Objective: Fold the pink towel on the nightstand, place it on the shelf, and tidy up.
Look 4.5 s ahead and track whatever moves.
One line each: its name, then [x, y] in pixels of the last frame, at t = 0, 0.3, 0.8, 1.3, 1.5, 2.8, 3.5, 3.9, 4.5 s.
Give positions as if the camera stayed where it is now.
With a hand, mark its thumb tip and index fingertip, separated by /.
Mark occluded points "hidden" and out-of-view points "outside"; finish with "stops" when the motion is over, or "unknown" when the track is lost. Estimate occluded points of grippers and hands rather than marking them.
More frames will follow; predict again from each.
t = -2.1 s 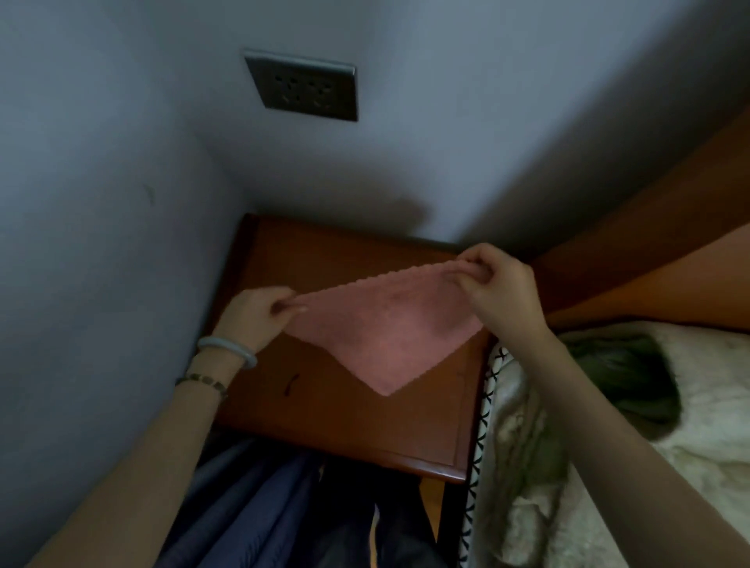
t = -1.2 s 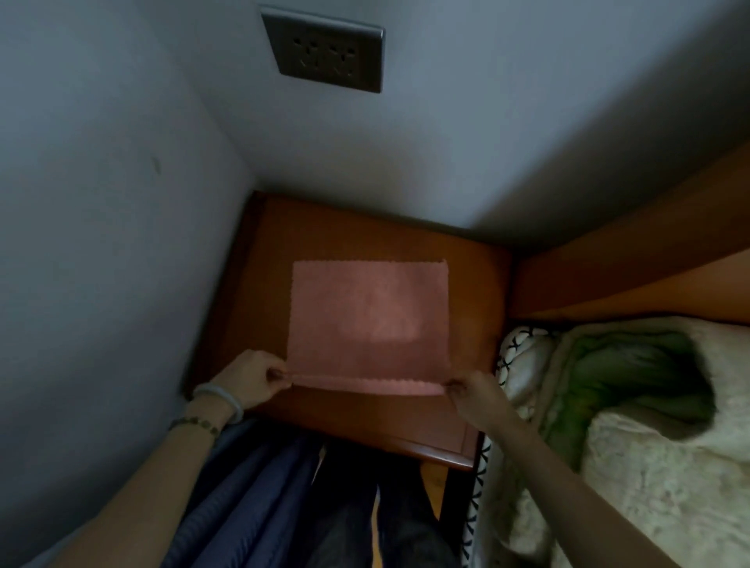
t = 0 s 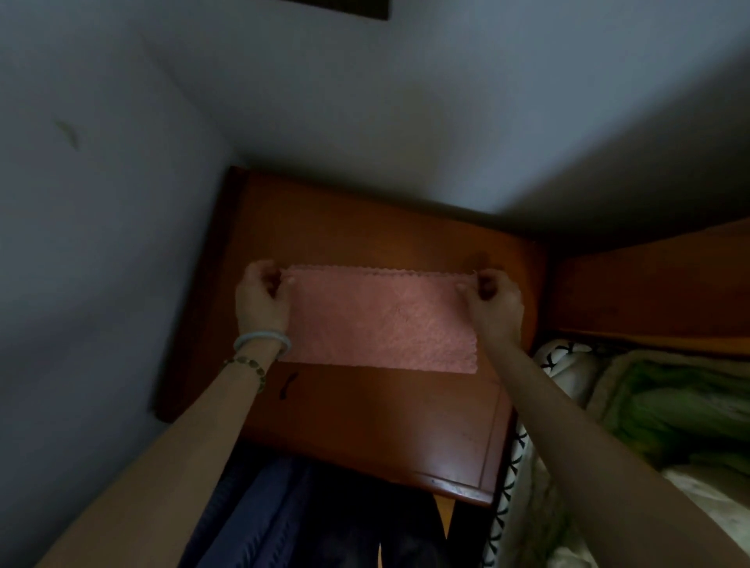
pink towel: [380, 319] [382, 317] [385, 314] [342, 304] [343, 314] [333, 319] [391, 326] hidden hidden
left hand: [289, 276]/[274, 265] [378, 341]/[374, 303] [400, 353]/[393, 309] [385, 300]/[389, 304] [318, 302]/[324, 277] [305, 317]/[273, 299] [361, 306]/[351, 263] unknown
right hand: [465, 281]/[478, 272] [402, 338]/[406, 297] [460, 323]/[473, 323] [366, 327]/[367, 314] [368, 329]/[367, 307] [369, 318]/[382, 307] [439, 328]/[460, 311] unknown

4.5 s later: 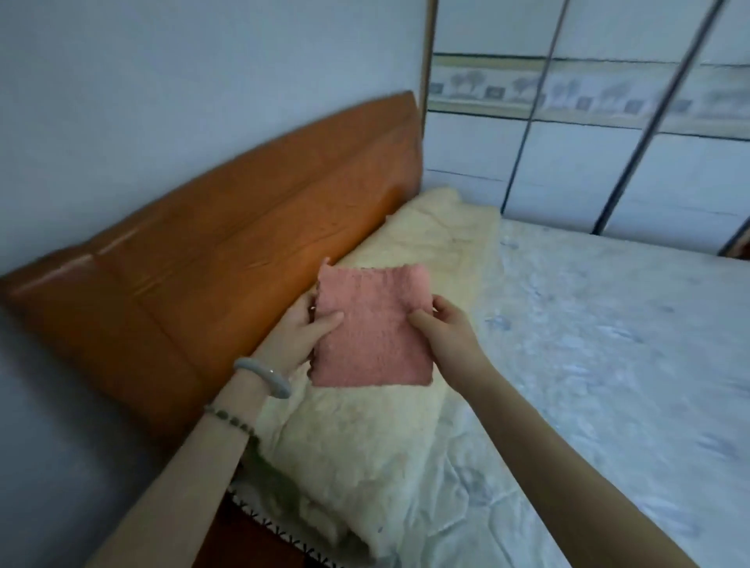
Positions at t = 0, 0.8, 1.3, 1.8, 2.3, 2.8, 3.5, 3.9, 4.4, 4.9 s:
pink towel: [371, 326] outside hidden hidden hidden hidden hidden hidden outside outside
left hand: [347, 308]/[338, 283] outside unknown
right hand: [407, 316]/[402, 306] outside unknown

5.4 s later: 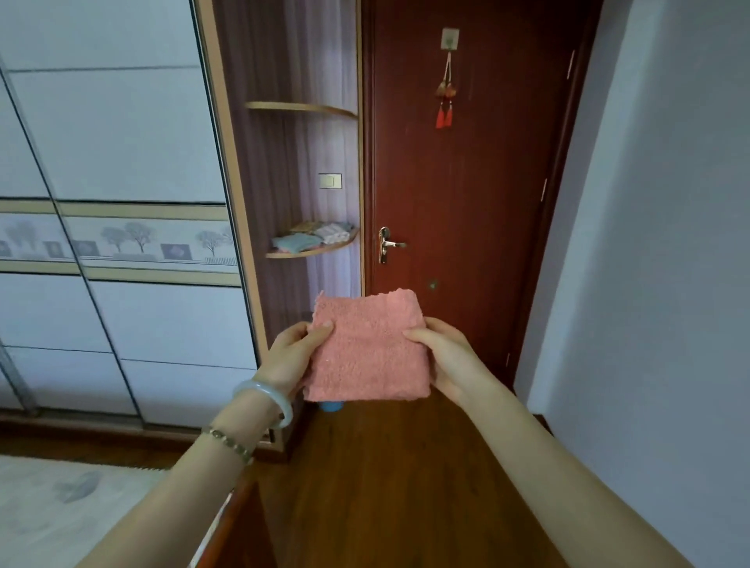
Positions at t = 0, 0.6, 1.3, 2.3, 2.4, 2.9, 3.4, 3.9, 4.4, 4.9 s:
pink towel: [367, 347] [360, 257] [337, 232] [295, 241] [295, 241] [300, 238] [300, 238] [297, 236] [297, 216] [306, 211]
light teal cloth: [296, 242] [296, 242] [296, 242] [296, 242] [296, 242] [296, 242] [296, 242] [307, 244] [307, 221] [321, 213]
left hand: [334, 320]/[334, 335] [339, 245]/[340, 253] [321, 225]/[322, 231] [283, 236]/[280, 247] [284, 237]/[279, 247] [295, 237]/[288, 239] [295, 232]/[281, 237] [291, 240]/[290, 241] [290, 216]/[294, 220] [289, 203]/[297, 214]
right hand: [404, 331]/[402, 318] [378, 248]/[378, 244] [347, 229]/[344, 226] [302, 234]/[297, 230] [302, 235]/[297, 233] [304, 235]/[291, 234] [301, 232]/[294, 230] [302, 232]/[302, 235] [301, 212]/[298, 213] [304, 205]/[305, 204]

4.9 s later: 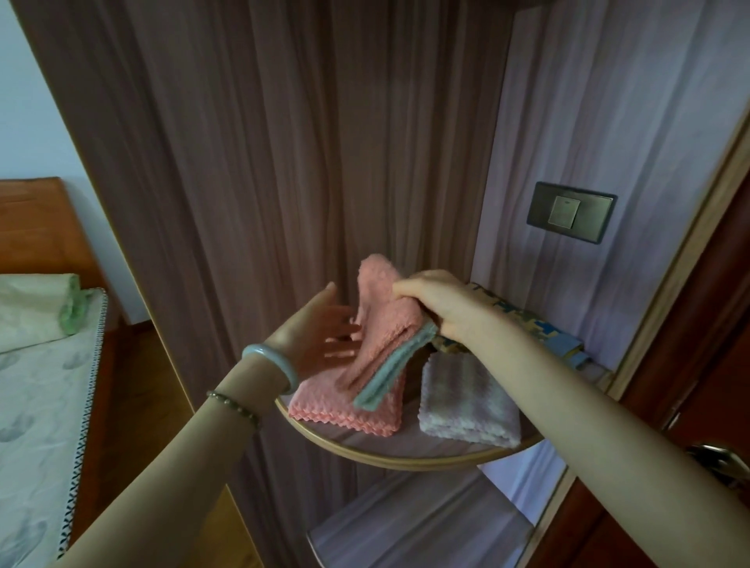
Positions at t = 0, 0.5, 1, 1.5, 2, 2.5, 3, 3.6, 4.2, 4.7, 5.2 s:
pink towel: [381, 322] [314, 381] [326, 289] [336, 328] [343, 344] [357, 360] [357, 370] [357, 370] [357, 370] [354, 370] [351, 368]
light teal cloth: [395, 365] [368, 346] [375, 324] [330, 382] [340, 404] [346, 407] [354, 405] [354, 405] [354, 405] [347, 407] [343, 414]
pink scalloped cloth: [340, 405] [340, 405] [340, 405] [340, 405] [340, 405] [340, 405] [340, 405] [340, 405] [340, 405] [343, 416] [343, 426]
left hand: [337, 285]/[363, 317] [336, 327]/[358, 293] [330, 303]/[352, 310] [326, 319]/[349, 329] [321, 304]/[340, 324] [338, 335]/[331, 344] [353, 372]/[355, 334] [328, 361]/[339, 339] [355, 363]/[357, 332] [335, 360]/[324, 345] [349, 356]/[328, 363]
right hand: [388, 297]/[390, 296] [371, 289]/[371, 264] [378, 310]/[377, 287] [350, 384]/[337, 342] [366, 335]/[366, 349] [377, 358]/[405, 324] [355, 387]/[378, 344] [379, 373]/[398, 371] [364, 365]/[374, 328] [377, 354]/[397, 337] [370, 371]/[390, 373]

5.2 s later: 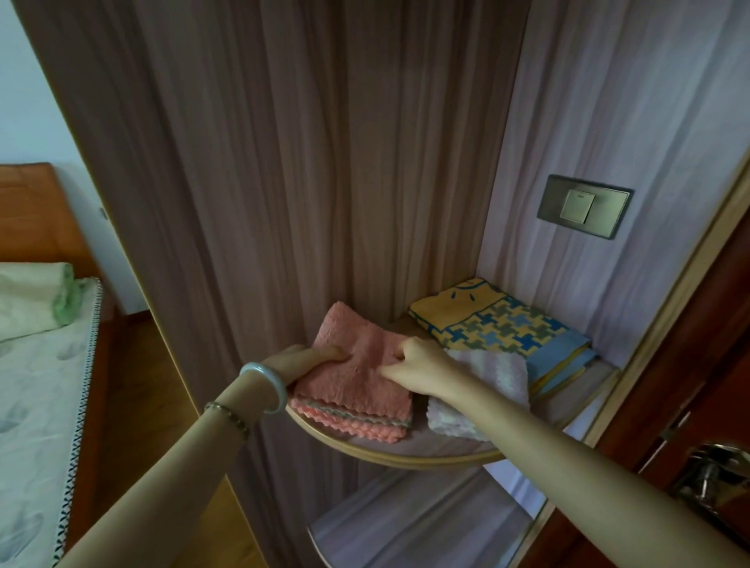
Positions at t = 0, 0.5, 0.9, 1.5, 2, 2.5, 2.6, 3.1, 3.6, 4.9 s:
pink towel: [357, 364] [417, 295] [491, 286] [480, 280] stops
light teal cloth: [354, 415] [422, 347] [485, 317] [492, 313] [472, 317] stops
pink scalloped cloth: [355, 427] [415, 361] [486, 334] [479, 324] [460, 317] stops
white and lilac striped cloth: [483, 386] [483, 386] [483, 386] [483, 386] [483, 386] [483, 386] [483, 386] [479, 392] [426, 386] [433, 358]
white and lilac striped cloth: hidden hidden hidden hidden hidden hidden hidden [475, 434] [410, 428] [401, 435]
left hand: [356, 352]/[332, 358] [397, 290]/[406, 283] [467, 278]/[464, 297] [439, 284]/[444, 291] [480, 297]/[470, 274] [461, 311]/[453, 307] [453, 326]/[446, 325] [450, 374]/[435, 382] [409, 370]/[402, 373] [409, 352]/[411, 321]
right hand: [376, 367]/[396, 369] [450, 294]/[441, 304] [519, 289]/[512, 292] [505, 286]/[506, 300] [486, 298]/[481, 278] [494, 305]/[497, 305] [487, 318]/[496, 320] [499, 392]/[521, 381] [455, 384]/[463, 371] [463, 356]/[461, 315]

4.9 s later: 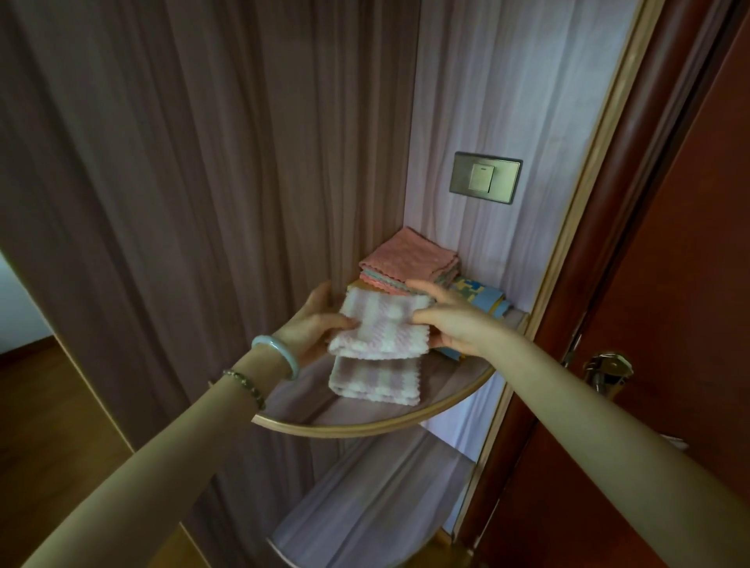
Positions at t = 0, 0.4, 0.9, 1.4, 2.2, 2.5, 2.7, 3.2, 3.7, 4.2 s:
white and lilac striped cloth: [382, 326] [376, 356] [372, 361] [372, 361] [468, 282] [489, 284] [477, 286] [483, 292] stops
white and lilac striped cloth: [376, 379] [376, 379] [376, 379] [376, 379] [470, 295] [492, 289] [486, 293] hidden hidden hidden
left hand: [358, 325]/[356, 295] [359, 357]/[364, 332] [374, 361]/[373, 332] [357, 341]/[352, 334] [447, 267]/[444, 286] [462, 289]/[455, 295] [453, 294]/[447, 301] [465, 305]/[450, 291] [412, 293]/[407, 276] [421, 272]/[406, 249]
right hand: [408, 320]/[399, 284] [398, 354]/[392, 329] [375, 366]/[379, 332] [413, 329]/[439, 345] [485, 283]/[482, 284] [498, 286]/[500, 287] [486, 293]/[488, 293] [473, 313]/[471, 316] [446, 286]/[442, 265] [430, 281]/[426, 262]

